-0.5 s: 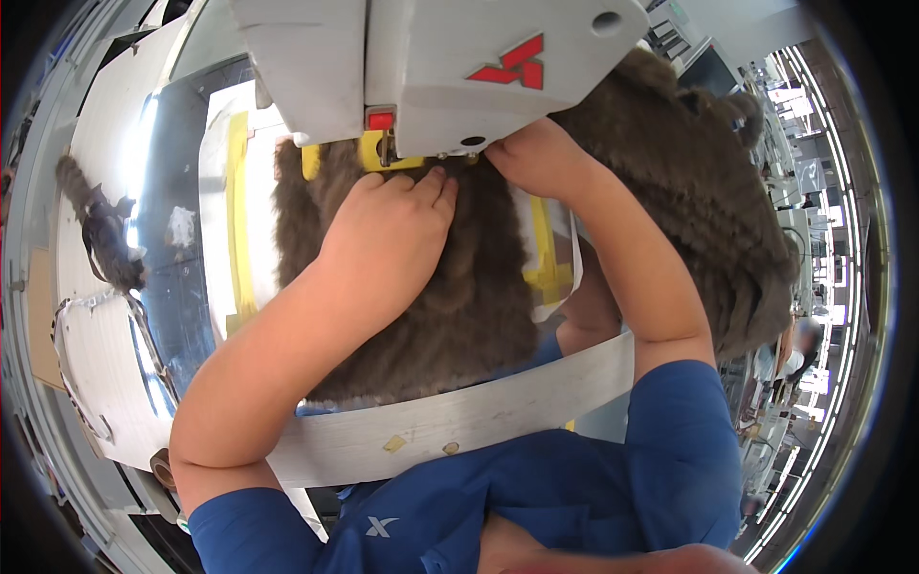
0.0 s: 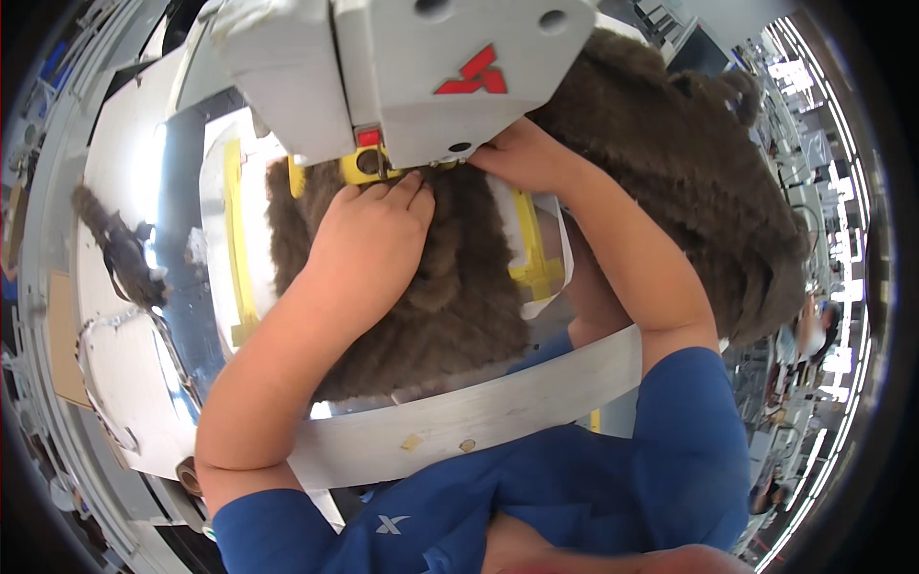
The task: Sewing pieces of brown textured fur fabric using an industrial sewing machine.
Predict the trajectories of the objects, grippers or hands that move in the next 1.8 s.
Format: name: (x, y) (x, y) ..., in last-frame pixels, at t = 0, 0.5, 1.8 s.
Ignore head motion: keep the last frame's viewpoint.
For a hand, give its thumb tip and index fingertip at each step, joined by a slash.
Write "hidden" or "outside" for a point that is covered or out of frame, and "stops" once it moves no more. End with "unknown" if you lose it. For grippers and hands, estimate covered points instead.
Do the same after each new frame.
left hand: (400, 227)/(420, 187) (365, 247)/(401, 196) (366, 284)/(407, 215)
right hand: (472, 154)/(444, 139) (460, 205)/(425, 195) (455, 229)/(430, 230)

